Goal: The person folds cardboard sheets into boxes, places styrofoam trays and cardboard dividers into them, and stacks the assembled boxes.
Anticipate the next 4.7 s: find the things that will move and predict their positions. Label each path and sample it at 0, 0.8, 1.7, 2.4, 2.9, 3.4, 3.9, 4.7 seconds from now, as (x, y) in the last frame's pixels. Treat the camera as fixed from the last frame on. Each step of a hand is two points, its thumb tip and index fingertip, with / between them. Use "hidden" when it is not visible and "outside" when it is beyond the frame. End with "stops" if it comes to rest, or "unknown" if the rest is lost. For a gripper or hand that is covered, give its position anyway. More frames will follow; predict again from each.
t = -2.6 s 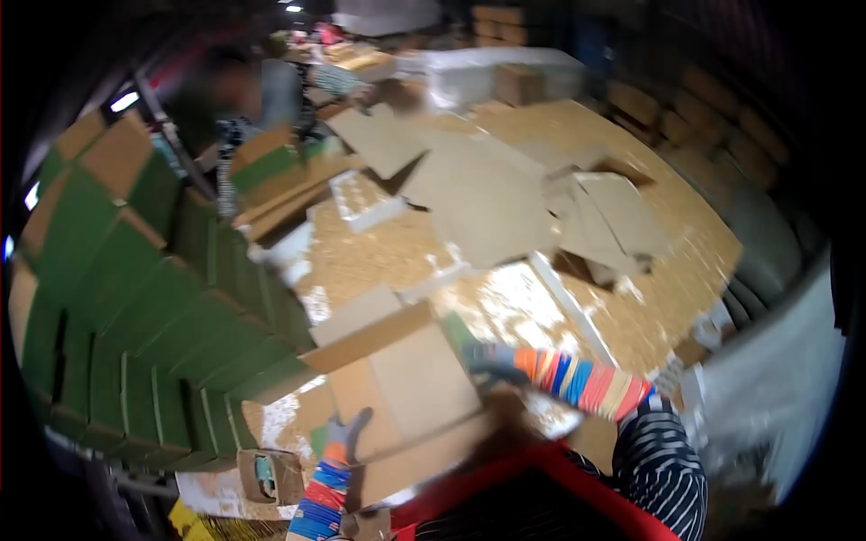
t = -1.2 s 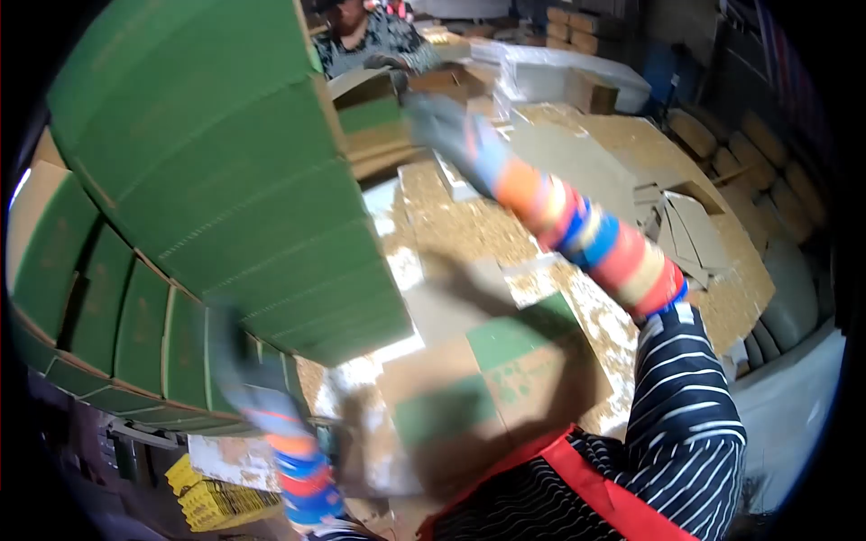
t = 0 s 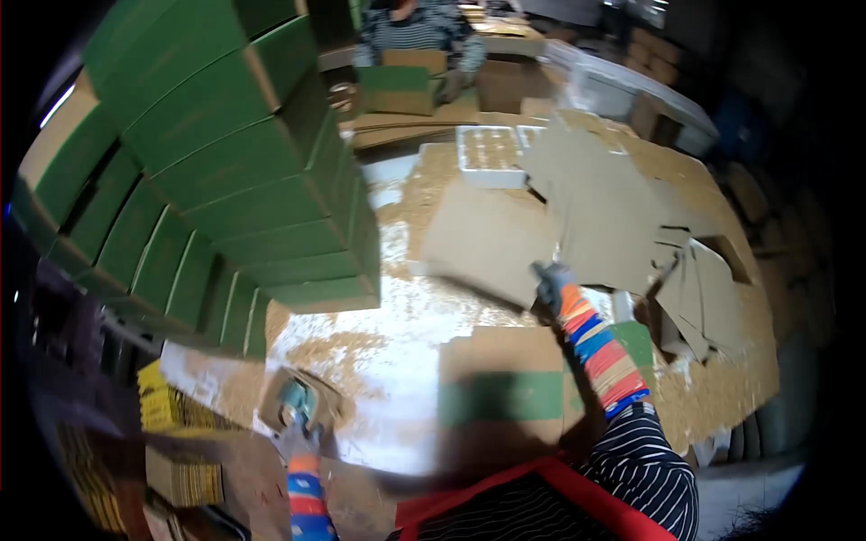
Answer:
green and brown cardboard box: (528, 392) (611, 399) (584, 391) (563, 392) (554, 393) (566, 396) (572, 401) (528, 451)
styrofoam tray filled with husks: hidden hidden hidden hidden hidden (715, 327) (716, 303) (658, 408)
cardboard divider sheet: (487, 243) (674, 262) hidden hidden hidden hidden hidden hidden
bunch of cardboard divider sheets: (704, 298) (704, 298) (704, 298) (704, 298) (704, 298) (711, 243) (686, 234) (686, 234)
small carton of packets: (300, 406) (352, 422) stops
left hand: (319, 428)/(300, 413) (582, 481)/(601, 432) (540, 386)/(538, 347) (527, 408)/(504, 385) (471, 395)/(480, 375) (491, 400)/(494, 377) (502, 403)/(504, 376) (513, 364)/(506, 345)
right hand: (536, 267)/(541, 275) (630, 431)/(626, 416) (647, 413)/(635, 393) (637, 402)/(633, 369) (650, 432)/(666, 403) (688, 283)/(701, 256) (684, 291)/(691, 271) (651, 484)/(694, 429)

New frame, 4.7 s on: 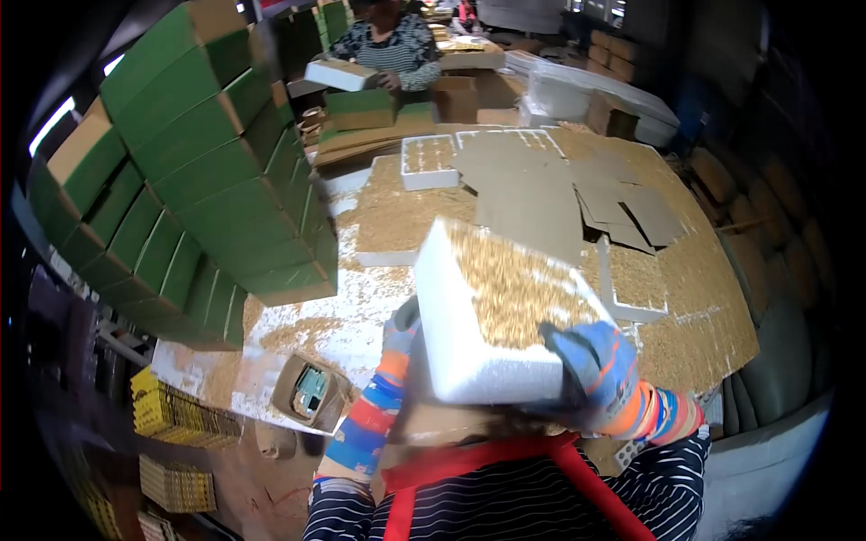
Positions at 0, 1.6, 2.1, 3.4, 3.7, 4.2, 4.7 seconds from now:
green and brown cardboard box: (453, 399) (505, 332) (518, 341) (317, 302) (300, 322) (318, 302) (318, 302)
green and brown cardboard box: (460, 426) (460, 426) (460, 426) (460, 426) (460, 426) (460, 426) (460, 378)
styrofoam tray filled with husks: (507, 308) (510, 337) hidden hidden hidden hidden hidden
cardboard divider sheet: hidden (614, 203) (523, 340) (315, 309) (299, 322) stops
left hand: (426, 315)/(424, 302) (375, 318)/(366, 309) (456, 323)/(449, 290) (322, 415)/(314, 410) (325, 424)/(316, 417) (333, 371)/(328, 367) (483, 415)/(480, 364)
right hand: (537, 398)/(550, 325) (554, 237)/(579, 217) (541, 327)/(548, 323) (369, 301)/(375, 279) (342, 315)/(348, 299) (428, 362)/(435, 314) (530, 421)/(519, 400)

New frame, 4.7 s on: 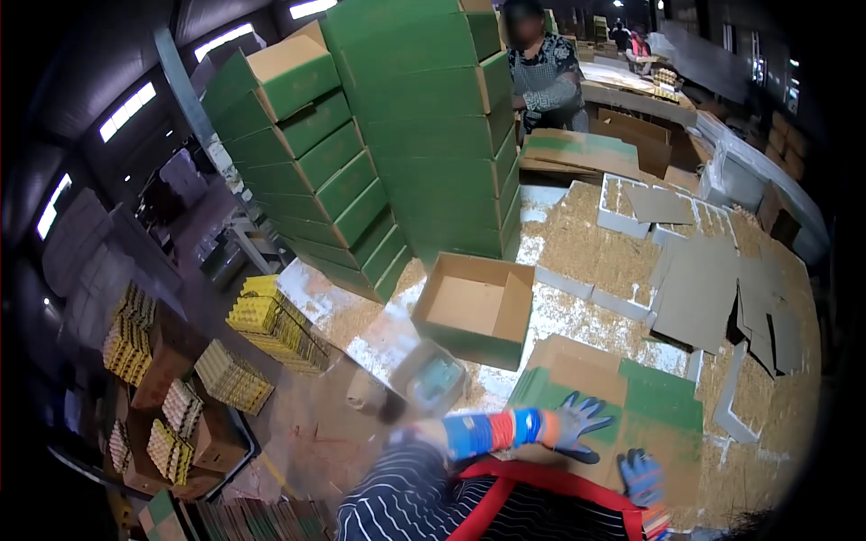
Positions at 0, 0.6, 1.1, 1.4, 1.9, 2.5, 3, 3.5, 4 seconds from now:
green and brown cardboard box: (609, 419) (605, 395) (589, 373) (566, 389) (586, 371) (586, 378) (591, 385) (583, 442) (616, 421)
styrofoam tray filled with husks: hidden hidden (725, 493) (725, 493) (725, 493) (682, 483) (752, 486) (670, 376) (645, 404)
left hand: (588, 461)/(608, 415) (603, 338)/(621, 305) (573, 356)/(575, 305) (573, 339)/(568, 304) (547, 361)/(552, 347) (607, 340)/(617, 314) (605, 342)/(616, 317) (588, 331)/(594, 318) (589, 325)/(588, 309)
right hand: (618, 484)/(622, 461) (668, 471)/(689, 434) (649, 438)/(657, 409) (639, 438)/(665, 401) (638, 463)/(679, 432) (672, 504)/(681, 512) unknown

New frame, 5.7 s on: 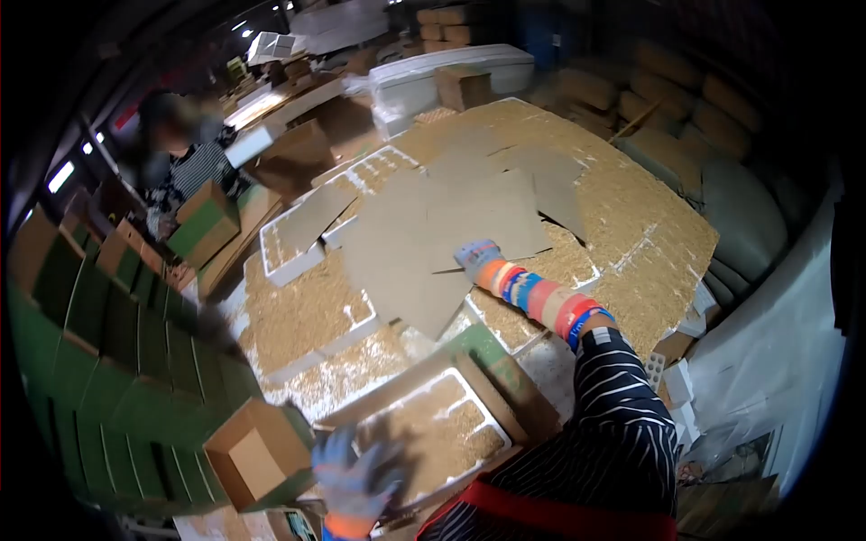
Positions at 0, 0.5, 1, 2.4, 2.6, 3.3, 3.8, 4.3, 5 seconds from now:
green and brown cardboard box: (419, 433) (414, 443) (421, 452) (279, 412) (237, 449) stops
green and brown cardboard box: (507, 379) (507, 379) (507, 379) (507, 379) (507, 379) (431, 420) (421, 406) (410, 397) (434, 445)
cardboard divider sheet: (487, 223) (449, 283) (395, 319) (260, 430) (228, 457) stops
left hand: (371, 478)/(353, 446) (336, 470)/(314, 444) (350, 468)/(339, 452) (230, 502)/(221, 493) (248, 501)/(242, 494) (406, 532)/(377, 489) (436, 514)/(431, 491) (420, 502)/(418, 487) (354, 532)/(351, 504)
right hand: (468, 267)/(457, 252) (464, 302)/(456, 285) (444, 312)/(433, 297) (329, 391)/(322, 386) (270, 431)/(272, 415) (464, 497)/(446, 485) (490, 443)/(468, 436) (486, 415)/(462, 419) (470, 460)/(444, 461)

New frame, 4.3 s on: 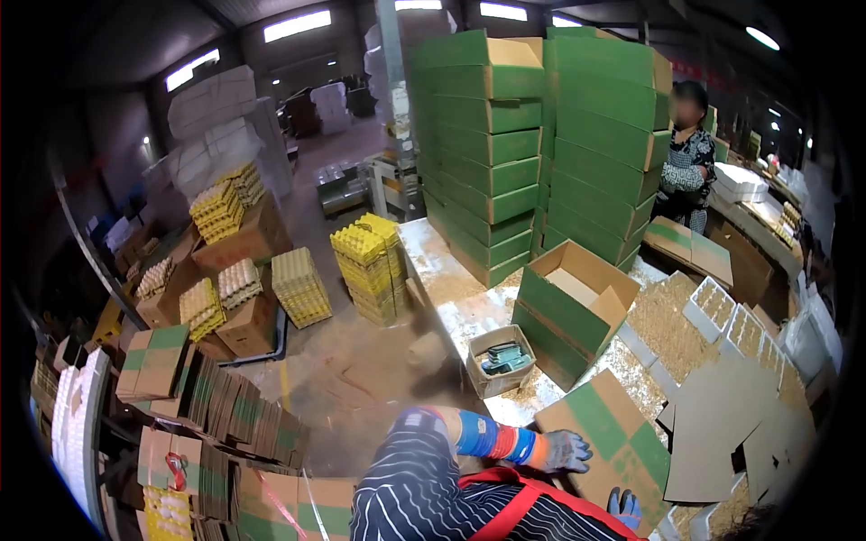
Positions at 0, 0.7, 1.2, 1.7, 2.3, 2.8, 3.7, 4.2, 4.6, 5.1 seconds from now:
green and brown cardboard box: (609, 446) (593, 465) (649, 442) (651, 411) (637, 427) (634, 441) (633, 446) (586, 422) (628, 447) (630, 451)
styrofoam tray filled with husks: (726, 518) (726, 518) (726, 518) (726, 518) (726, 518) (726, 518) (759, 456) (655, 452) (625, 453) (618, 458)
left hand: (566, 467)/(586, 464) (627, 417)/(640, 412) (647, 392)/(668, 370) (635, 374)/(639, 384) (594, 398)/(619, 382) (589, 387)/(607, 367) (620, 389)/(639, 359) (621, 367)/(625, 361) (619, 369)/(621, 360) (500, 347)/(496, 341)
right hand: (611, 510)/(613, 491) (687, 483)/(697, 464) (653, 480)/(674, 471) (648, 472)/(658, 443) (658, 458)/(688, 438) (635, 513)/(670, 487) (767, 482)/(764, 473) (698, 447)/(697, 423) (663, 448)/(665, 434) (652, 468)/(654, 463)

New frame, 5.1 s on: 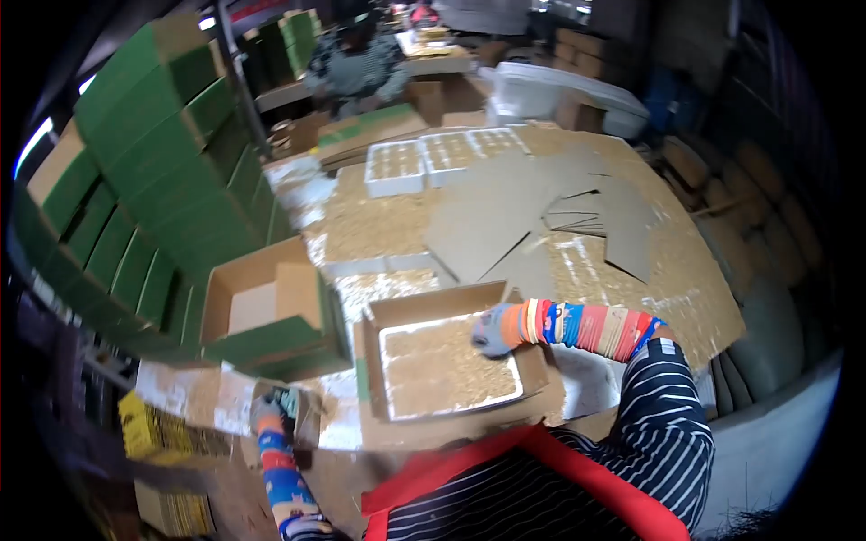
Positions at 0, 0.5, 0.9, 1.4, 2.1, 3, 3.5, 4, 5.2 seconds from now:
green and brown cardboard box: (449, 358) (449, 358) (448, 362) (447, 357) (465, 354) (247, 284) stops
green and brown cardboard box: (467, 422) (467, 422) (467, 422) (467, 422) (467, 422) (467, 422) (453, 356) (445, 363) (438, 367)
cardboard divider sheet: hidden hidden (581, 171) (445, 364) (455, 356) (240, 292) stops
small pale blue packet: (281, 402) (260, 373) (433, 342) hidden hidden hidden hidden hidden hidden
left hand: (275, 400)/(268, 398) (272, 376)/(266, 368) (366, 350)/(354, 322) (439, 391)/(434, 360) (408, 363)/(383, 327) (222, 374)/(207, 351) (409, 426)/(423, 365) (374, 377)/(394, 362) (394, 354)/(364, 317)
right hand: (485, 343)/(483, 335) (506, 276)/(532, 244) (562, 180)/(558, 175) (514, 386)/(489, 377) (510, 340)/(501, 333) (379, 358)/(375, 317) (491, 390)/(476, 378) (481, 355)/(483, 336) (506, 379)/(510, 335)

